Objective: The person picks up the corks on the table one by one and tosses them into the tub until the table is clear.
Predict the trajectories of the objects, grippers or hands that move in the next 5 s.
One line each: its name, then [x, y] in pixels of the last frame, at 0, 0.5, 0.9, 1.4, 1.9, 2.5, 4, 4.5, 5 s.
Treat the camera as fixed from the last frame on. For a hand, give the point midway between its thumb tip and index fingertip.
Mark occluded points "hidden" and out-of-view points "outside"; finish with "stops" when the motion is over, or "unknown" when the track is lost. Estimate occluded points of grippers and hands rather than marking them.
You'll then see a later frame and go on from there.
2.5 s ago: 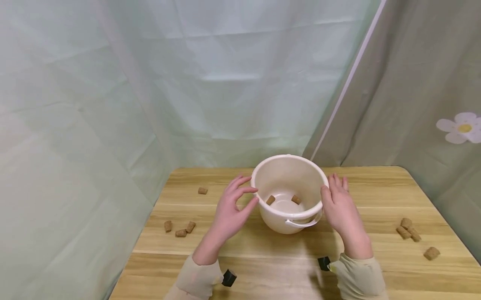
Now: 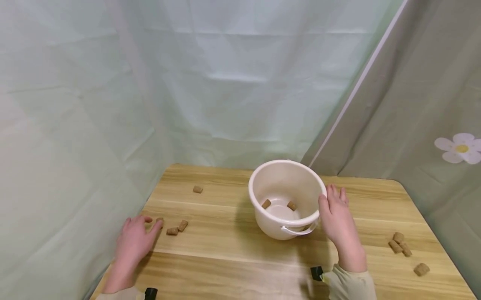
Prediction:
brown cork: [159, 222] [159, 222] [160, 221] [160, 221] [161, 220] [161, 220] [168, 210] [178, 206] [195, 200]
left hand: [147, 221] [150, 226] [151, 225] [150, 226] [149, 227] [148, 227] [156, 217] [166, 211] [183, 205]

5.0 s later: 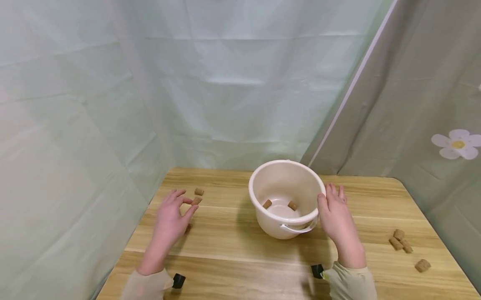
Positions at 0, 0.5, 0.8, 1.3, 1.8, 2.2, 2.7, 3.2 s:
brown cork: [196, 201] [212, 196] [218, 194] [225, 193] [234, 191] [241, 191] [256, 189] hidden
left hand: [185, 207] [201, 201] [208, 199] [216, 197] [224, 196] [232, 195] [245, 193] unknown

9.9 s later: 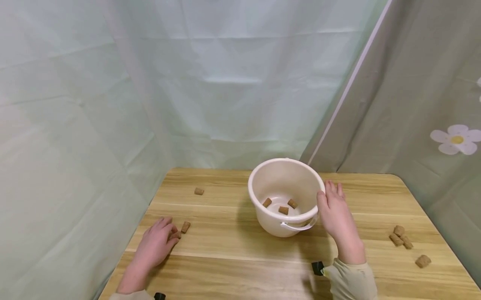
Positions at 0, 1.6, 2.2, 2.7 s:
brown cork: [176, 235] [178, 228] [199, 214] [217, 203]
left hand: [169, 238] [171, 228] [191, 217] [210, 206]

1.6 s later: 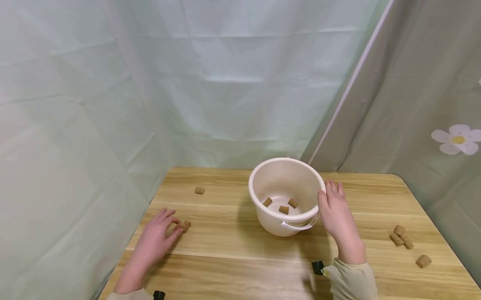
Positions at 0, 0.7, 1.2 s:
brown cork: [179, 227] [199, 213] [217, 202]
left hand: [172, 227] [192, 217] [210, 206]

